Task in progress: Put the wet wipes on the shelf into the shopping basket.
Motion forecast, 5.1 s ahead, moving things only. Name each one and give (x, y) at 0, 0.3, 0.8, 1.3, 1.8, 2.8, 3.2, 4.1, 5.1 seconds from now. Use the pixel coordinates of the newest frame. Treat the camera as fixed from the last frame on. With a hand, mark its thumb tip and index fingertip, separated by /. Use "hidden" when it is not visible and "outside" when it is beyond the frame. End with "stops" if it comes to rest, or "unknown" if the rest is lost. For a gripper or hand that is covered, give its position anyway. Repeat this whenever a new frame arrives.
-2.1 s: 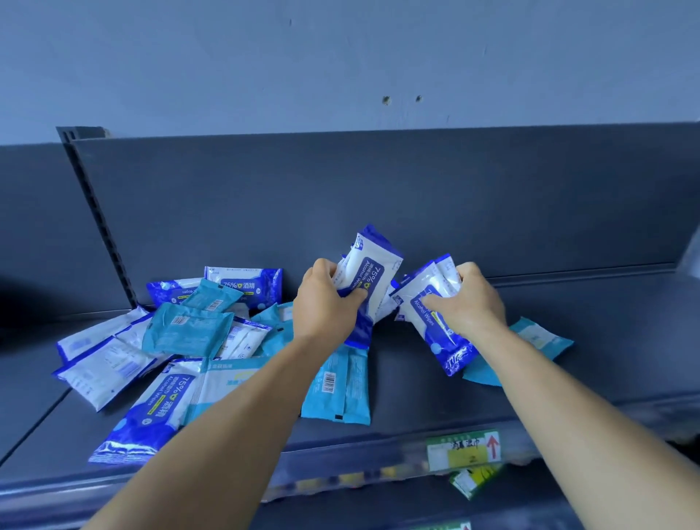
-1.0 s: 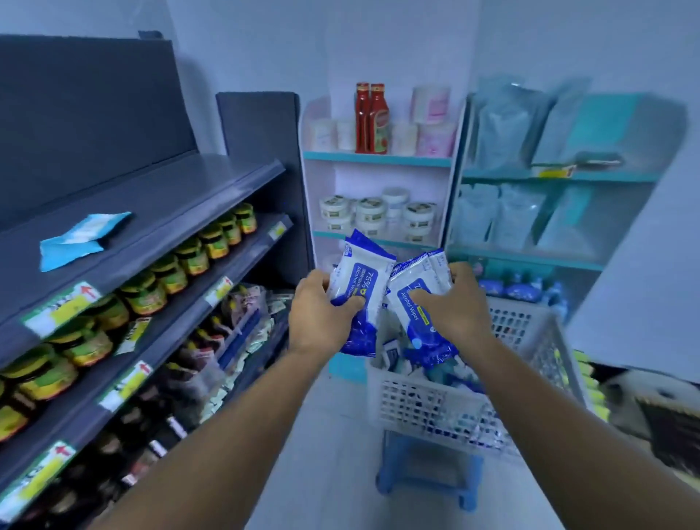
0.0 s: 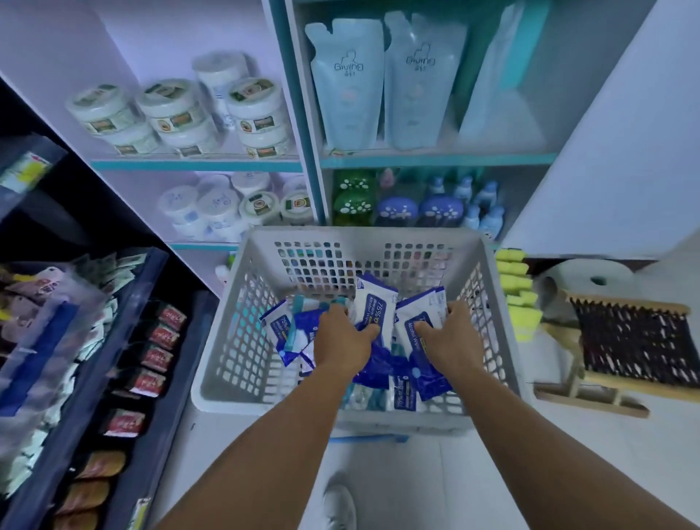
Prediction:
bunch of blue-white wipe packs: (374, 322) (376, 337) (356, 328) hidden hidden hidden hidden hidden hidden
bunch of blue-white wipe packs: (422, 339) (411, 355) (380, 373) stops
left hand: (376, 322)/(353, 318) (379, 333)/(360, 327) (349, 351)/(342, 303) (151, 381)/(117, 306) unknown
right hand: (418, 321)/(439, 312) (405, 335)/(425, 328) (378, 340)/(396, 310) (177, 375)/(199, 297) unknown

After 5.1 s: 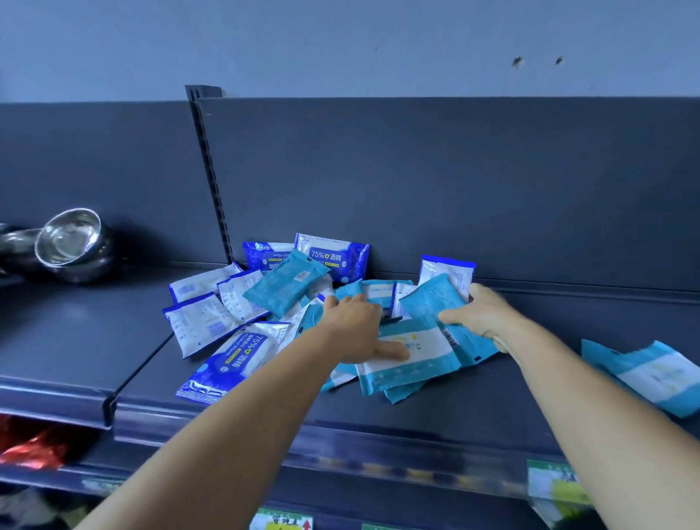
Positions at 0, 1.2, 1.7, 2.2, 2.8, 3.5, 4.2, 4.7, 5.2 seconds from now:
bunch of teal wipe packs: (407, 353) (495, 358) hidden hidden hidden hidden hidden hidden hidden
bunch of teal and white wipe packs: (448, 306) (643, 385) hidden hidden hidden hidden hidden hidden hidden
left hand: (411, 349)/(375, 323) (513, 349)/(439, 324) unknown
right hand: (438, 319)/(454, 307) (616, 387)/(681, 384) unknown

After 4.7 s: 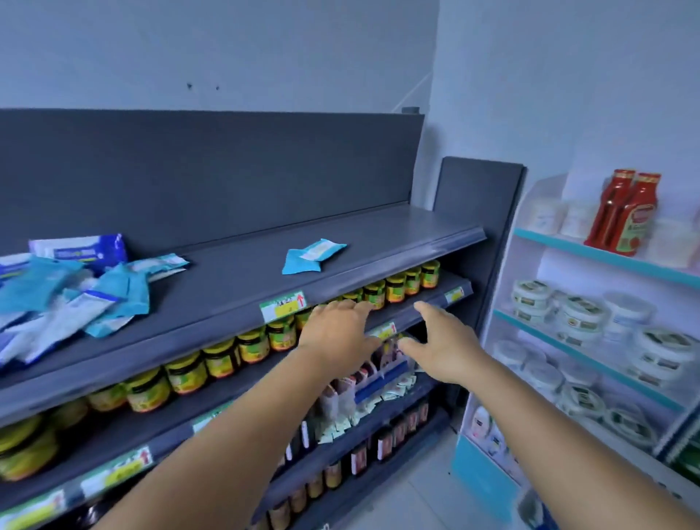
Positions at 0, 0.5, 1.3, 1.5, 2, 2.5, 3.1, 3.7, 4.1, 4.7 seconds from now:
bunch of white and teal wipe packs: (68, 322) (68, 322) (83, 319) (103, 306) (131, 303) (123, 274) (125, 292) (123, 263) (88, 238) (131, 303)
pair of teal wipe packs: (312, 256) (312, 256) (262, 250) (206, 257) (214, 273) (200, 248) (194, 274) (200, 269) (206, 270) (203, 281)
left hand: (380, 332)/(369, 300) (216, 283)/(207, 253) (171, 285)/(162, 267) (181, 274)/(176, 255) (149, 302)/(119, 287) (139, 280)/(106, 249) (135, 281)/(110, 264) (133, 258)/(108, 253) (84, 222)/(67, 231) (122, 283)/(101, 296)
right hand: (398, 333)/(415, 294) (263, 279)/(284, 251) (233, 266)/(237, 256) (198, 271)/(193, 268) (199, 260)/(220, 255) (210, 227)/(208, 218) (165, 285)/(188, 268) (184, 267)/(195, 258) (193, 264)/(200, 267) (190, 279)/(204, 274)

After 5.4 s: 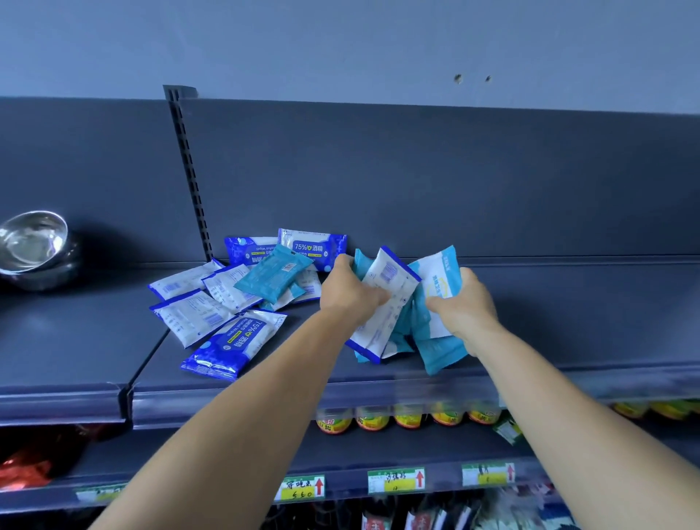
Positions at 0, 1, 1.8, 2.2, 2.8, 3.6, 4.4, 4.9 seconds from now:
bunch of white and teal wipe packs: (384, 304) outside hidden hidden hidden hidden hidden hidden
bunch of blue-white wipe packs: (234, 343) (234, 343) (234, 343) (234, 343) (234, 343) (234, 343) (251, 330) (224, 287)
bunch of teal wipe packs: (378, 326) (378, 326) (378, 326) (378, 326) (378, 326) (378, 326) (345, 334) (322, 291)
left hand: (387, 288)/(361, 264) outside unknown
right hand: (430, 297)/(442, 283) outside unknown

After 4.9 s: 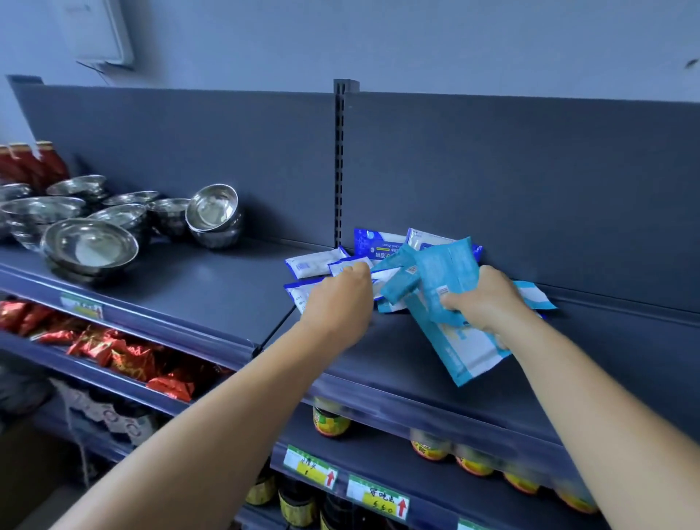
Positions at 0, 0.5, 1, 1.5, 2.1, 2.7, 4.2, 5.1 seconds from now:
bunch of blue-white wipe packs: (355, 279) (331, 298) (329, 298) (358, 294) (382, 273) (374, 274) hidden hidden
bunch of teal wipe packs: (448, 304) (394, 289) (389, 288) (431, 286) (461, 300) (425, 290) hidden hidden
left hand: (353, 287)/(358, 282) (328, 288)/(310, 290) (340, 299)/(312, 247) (360, 291)/(351, 289) (382, 269)/(374, 270) (386, 274)/(373, 271) unknown
right hand: (442, 296)/(459, 290) (385, 276)/(414, 270) (382, 286)/(406, 254) (426, 288)/(467, 238) (452, 301)/(500, 258) (426, 287)/(489, 260) unknown

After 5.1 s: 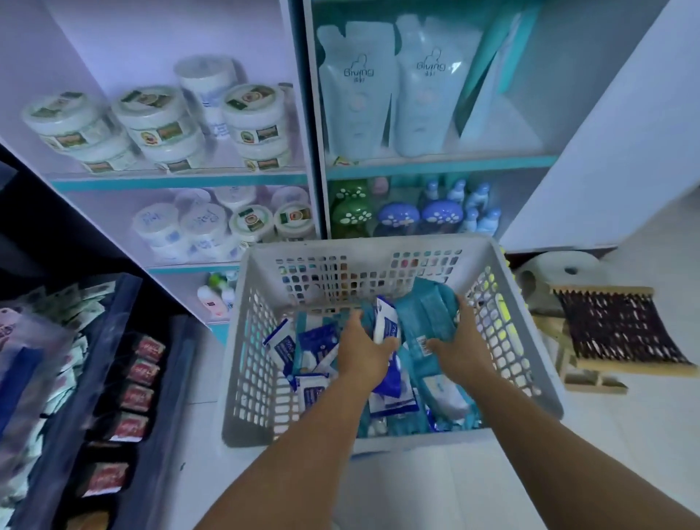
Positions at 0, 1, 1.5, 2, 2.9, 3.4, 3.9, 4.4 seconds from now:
bunch of teal wipe packs: (432, 344) (373, 519) hidden hidden hidden hidden hidden hidden
left hand: (394, 339)/(362, 311) (147, 499)/(119, 432) unknown
right hand: (430, 342)/(455, 295) (209, 479)/(213, 383) unknown

